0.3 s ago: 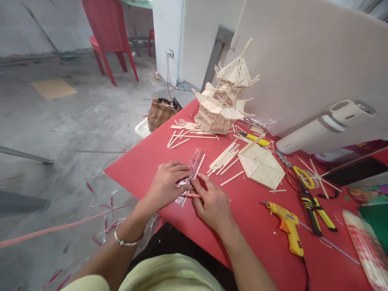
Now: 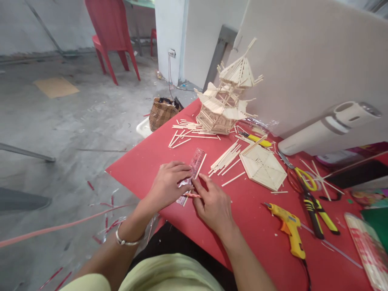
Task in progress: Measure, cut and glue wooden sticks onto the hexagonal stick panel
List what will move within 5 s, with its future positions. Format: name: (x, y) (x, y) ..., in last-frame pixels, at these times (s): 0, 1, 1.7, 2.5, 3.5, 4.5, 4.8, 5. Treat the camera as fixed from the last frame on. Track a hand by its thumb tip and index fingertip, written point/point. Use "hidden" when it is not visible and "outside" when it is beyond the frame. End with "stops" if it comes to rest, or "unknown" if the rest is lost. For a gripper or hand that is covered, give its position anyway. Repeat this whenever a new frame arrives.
pink pencil: (193, 195) (193, 197) (193, 197) (193, 198) (193, 198) (194, 194) (216, 170) (220, 178)
right hand: (197, 194)/(193, 178) (196, 194)/(193, 179) (196, 194)/(192, 179) (196, 194)/(193, 178) (196, 193)/(193, 179) (195, 199)/(193, 179) (222, 174)/(217, 160) (221, 159)/(219, 145)

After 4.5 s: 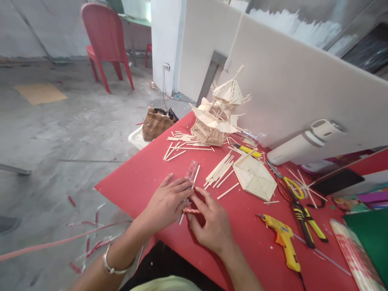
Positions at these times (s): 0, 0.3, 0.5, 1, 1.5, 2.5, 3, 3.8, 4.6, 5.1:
clear pink ruler: (189, 184) (188, 185) (189, 185) (190, 183) (189, 182) (186, 184) (187, 183) (181, 186) (192, 178) (189, 168)
pink pencil: (192, 210) (213, 184) (217, 192) (214, 185) (205, 161) (203, 160) (205, 158) (199, 171) (231, 186) (225, 185)
thin wooden stick: (190, 194) (190, 194) (191, 194) (191, 194) (191, 191) (189, 194) (189, 193) (186, 188) (202, 177) (198, 171)
left hand: (187, 200)/(197, 193) (188, 200)/(196, 195) (188, 200)/(196, 195) (188, 200)/(196, 195) (188, 201)/(195, 195) (186, 200)/(194, 192) (185, 200)/(194, 193) (184, 196)/(189, 187) (208, 183)/(207, 178) (212, 179)/(199, 180)
right hand: (193, 215)/(190, 194) (219, 188)/(214, 174) (217, 173)/(215, 159) (208, 175)/(205, 173) (199, 160)/(200, 159) (193, 165)/(202, 163) (194, 160)/(202, 159) (193, 165)/(201, 163) (208, 166)/(218, 167) (202, 165)/(208, 167)

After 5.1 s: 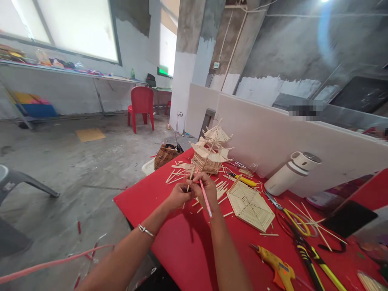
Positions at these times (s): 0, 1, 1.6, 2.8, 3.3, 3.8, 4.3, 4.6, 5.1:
pink pencil: (206, 197) (214, 203) (213, 208) (205, 218) stops
thin wooden stick: (189, 187) (193, 190) (193, 190) stops
left hand: (199, 194)/(192, 198) (197, 208)/(197, 207) (198, 209)/(197, 210) (198, 208)/(196, 208) (198, 208)/(196, 208) (198, 209)/(196, 209) (191, 201)/(192, 190) (198, 195)/(197, 188) (198, 195)/(199, 190)
right hand: (189, 181)/(195, 184) (194, 187)/(199, 191) (195, 193)/(200, 196) (195, 199)/(197, 204) stops

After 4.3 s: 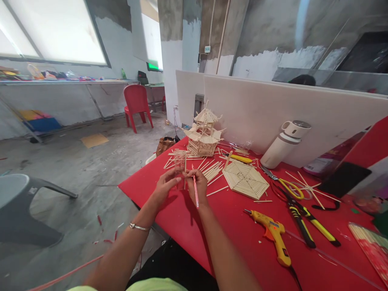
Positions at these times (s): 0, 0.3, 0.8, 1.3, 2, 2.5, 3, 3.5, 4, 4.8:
pink pencil: (196, 190) (196, 190) (196, 191) (196, 191) (196, 190) (196, 191) (196, 190) (196, 191) (207, 186) (208, 187)
left hand: (181, 179)/(183, 170) (187, 172)/(187, 167) (186, 172)/(189, 168) (186, 172)/(189, 168) (187, 172)/(189, 169) (188, 172)/(189, 168) (187, 172)/(189, 168) (188, 171)/(189, 168) (185, 167)/(186, 165) (186, 169)/(188, 167)
right hand: (185, 175)/(188, 178) (187, 175)/(188, 179) (187, 175)/(188, 179) (187, 175)/(188, 179) (186, 174)/(188, 179) (186, 174)/(188, 178) (187, 174)/(188, 178) (187, 174)/(187, 178) (194, 169)/(189, 165) (189, 171)/(187, 170)

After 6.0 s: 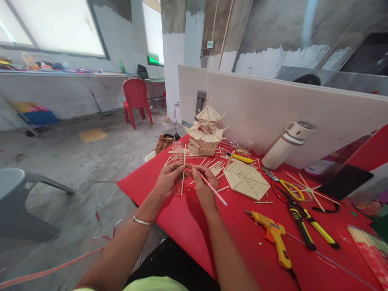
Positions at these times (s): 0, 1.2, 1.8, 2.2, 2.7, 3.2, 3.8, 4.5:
clear pink ruler: (178, 162) (182, 146) (181, 149) (181, 151) (186, 150) (192, 154) stops
pink pencil: (211, 188) (209, 168) (200, 169) (201, 161) (211, 176) (205, 187) (206, 188) (208, 191)
left hand: (187, 167)/(188, 166) (183, 153)/(184, 154) (178, 163)/(181, 167) (181, 154)/(185, 154) (189, 156)/(190, 158) (198, 162)/(201, 161) (201, 164)/(202, 162) (201, 164)/(202, 162)
right hand: (196, 169)/(193, 167) (196, 161)/(198, 166) (195, 165)/(199, 166) (200, 170)/(203, 166) (201, 172)/(202, 171) (199, 173)/(199, 173) (201, 172)/(198, 175) (201, 176)/(200, 178)

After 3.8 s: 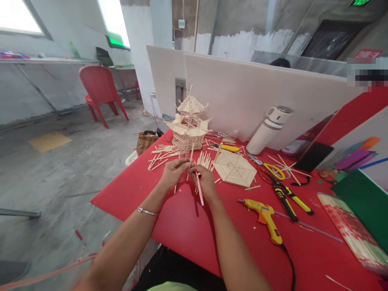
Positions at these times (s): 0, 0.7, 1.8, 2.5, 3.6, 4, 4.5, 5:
right hand: (192, 172)/(189, 176) (191, 176)/(191, 179) (191, 178)/(188, 180) (192, 179)/(188, 184) stops

